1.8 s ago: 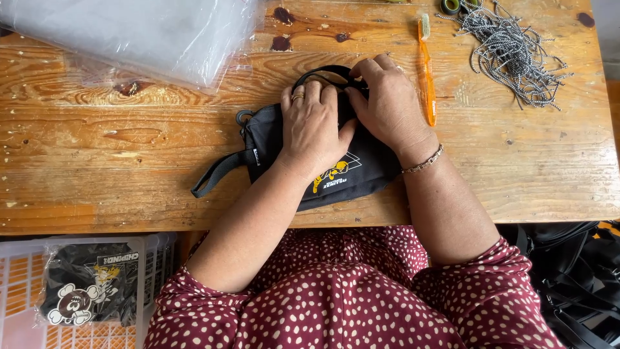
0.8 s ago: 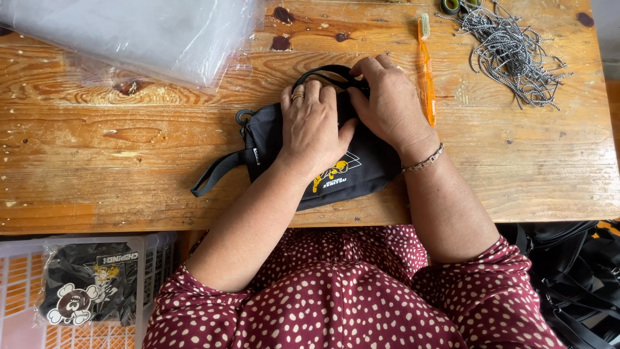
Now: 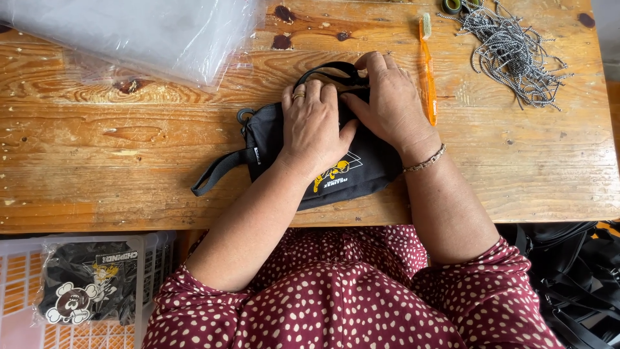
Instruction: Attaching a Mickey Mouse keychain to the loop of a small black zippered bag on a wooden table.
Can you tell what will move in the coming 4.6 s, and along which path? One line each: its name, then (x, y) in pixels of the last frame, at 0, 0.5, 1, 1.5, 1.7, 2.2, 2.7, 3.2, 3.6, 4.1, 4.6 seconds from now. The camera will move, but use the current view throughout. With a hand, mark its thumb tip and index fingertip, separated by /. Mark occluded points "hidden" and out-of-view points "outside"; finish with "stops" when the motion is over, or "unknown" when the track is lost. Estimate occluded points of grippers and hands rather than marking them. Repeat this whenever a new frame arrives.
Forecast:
right hand: (347, 97)/(359, 67) (350, 98)/(360, 66) (352, 95)/(359, 67) (362, 97)/(358, 69) (361, 97)/(357, 70) (358, 98)/(357, 70) (357, 98)/(357, 71) (357, 97)/(356, 71) (357, 96)/(357, 72) (352, 96)/(357, 71) (343, 95)/(357, 62)

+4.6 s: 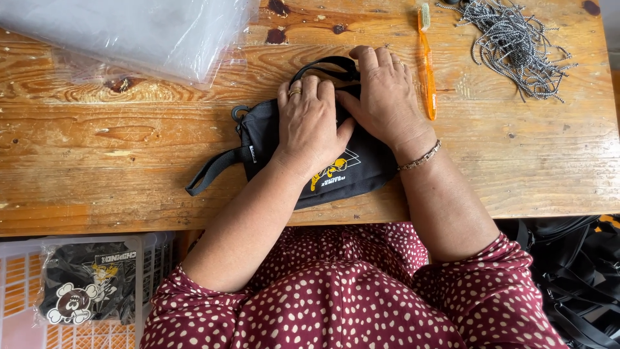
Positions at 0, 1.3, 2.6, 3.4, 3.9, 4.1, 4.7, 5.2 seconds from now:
left hand: (349, 119)/(329, 99) (355, 120)/(328, 99) (355, 120)/(328, 98) (356, 121)/(329, 99) (355, 117)/(329, 99) (346, 103)/(330, 88) (331, 87)/(301, 69) (325, 83)/(311, 73)
right hand: (339, 90)/(353, 56) (353, 94)/(361, 51) (356, 92)/(359, 64) (356, 93)/(360, 63) (359, 94)/(367, 73) (360, 91)/(367, 69) (362, 87)/(369, 72) (366, 73)/(364, 48)

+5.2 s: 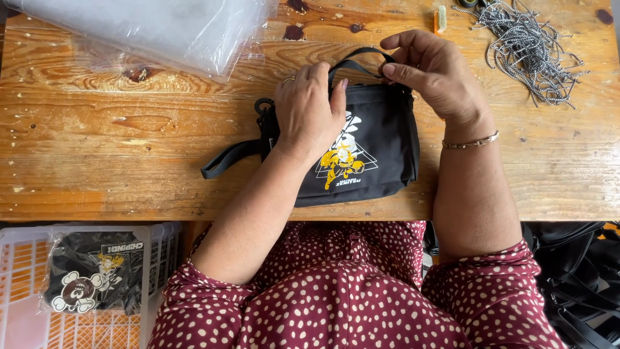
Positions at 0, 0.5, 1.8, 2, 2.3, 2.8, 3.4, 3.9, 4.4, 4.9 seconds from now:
small black zippered bag with yellow and white print: (340, 146) (341, 150) (345, 159) (346, 162) (342, 164) (342, 163) (344, 165) stops
left hand: (343, 80)/(329, 70) (345, 87)/(334, 65) (357, 107)/(343, 101) (361, 115)/(345, 109) (355, 115)/(341, 118) (359, 116)/(342, 115) (353, 127)/(343, 116) (354, 129)/(351, 120) (353, 119)/(347, 114) (359, 120)/(353, 108)
right hand: (385, 71)/(384, 47) (377, 96)/(367, 65) (357, 101)/(360, 94) (359, 110)/(356, 104) (365, 121)/(354, 103) (364, 120)/(359, 111) (384, 109)/(372, 106) (375, 114)/(366, 112) (372, 131)/(357, 114) (365, 126)/(364, 113)

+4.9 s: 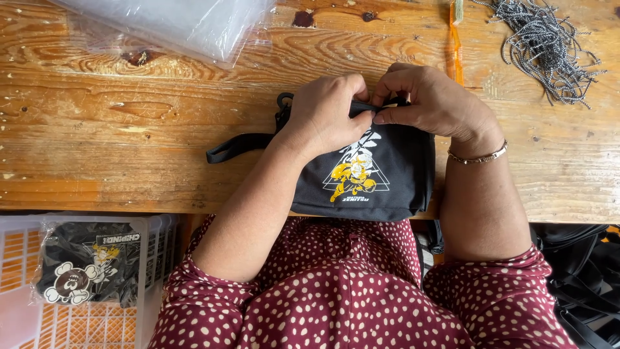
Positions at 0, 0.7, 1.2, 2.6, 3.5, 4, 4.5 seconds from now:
left hand: (370, 113)/(364, 101) (366, 114)/(345, 116) (372, 116)/(371, 102) (377, 119)/(373, 101) (357, 107)/(359, 92) (354, 106)/(360, 96) (367, 88)/(362, 72)
right hand: (376, 120)/(375, 107) (380, 118)/(375, 105) (382, 123)/(374, 101) (388, 107)/(389, 121) (383, 115)/(388, 104) (379, 117)/(389, 119) (369, 93)/(388, 102)

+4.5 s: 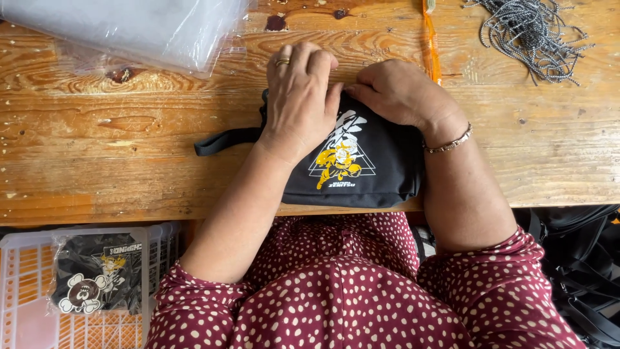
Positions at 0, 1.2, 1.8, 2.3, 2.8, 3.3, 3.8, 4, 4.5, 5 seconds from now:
small black zippered bag with yellow and white print: (343, 148) (332, 120) stops
left hand: (339, 85)/(330, 69) (359, 97)/(342, 58) (360, 92)/(344, 57) (361, 92)/(344, 56) (361, 97)/(351, 61) (363, 97)/(353, 62) (360, 98)/(352, 60) (360, 101)/(352, 55) (355, 103)/(335, 62) (365, 95)/(337, 45)
right hand: (345, 89)/(367, 96) (373, 96)/(386, 85) (361, 100)/(391, 99) (365, 100)/(387, 95) (365, 96)/(379, 94) (371, 105)/(398, 106) (367, 110)/(383, 100) (361, 109)/(365, 77) (361, 99)/(362, 73) (317, 83)/(335, 42)

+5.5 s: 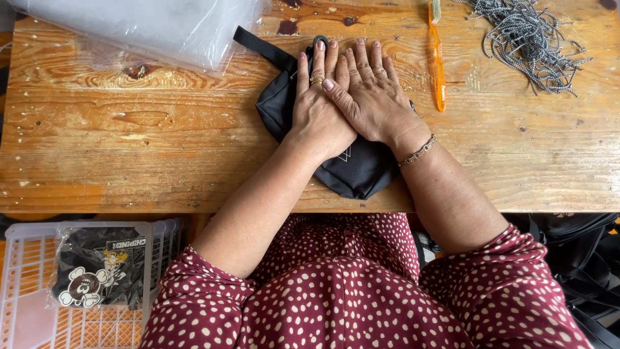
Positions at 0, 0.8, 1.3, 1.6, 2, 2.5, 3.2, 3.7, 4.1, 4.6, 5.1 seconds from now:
small black zippered bag with yellow and white print: (342, 121) (350, 123) (355, 128) (355, 123) (353, 101) (365, 126) (355, 104) (347, 105) (340, 110) stops
left hand: (370, 98)/(345, 50) (327, 67)/(291, 66) (341, 82)/(328, 71) (318, 40)/(297, 58) (252, 6)/(331, 49) (315, 59)/(349, 70) (317, 80)/(296, 71) (332, 65)/(316, 29) (353, 104)/(338, 60) (371, 126)/(349, 62) (370, 128)/(349, 62)
right hand: (326, 85)/(345, 51) (368, 77)/(375, 76) (357, 89)/(365, 85) (363, 83)/(365, 72) (373, 61)/(382, 49) (361, 88)/(359, 70) (376, 70)/(390, 44) (368, 69)/(385, 59) (355, 75)/(372, 68) (364, 79)/(385, 80) (361, 80)/(380, 82)

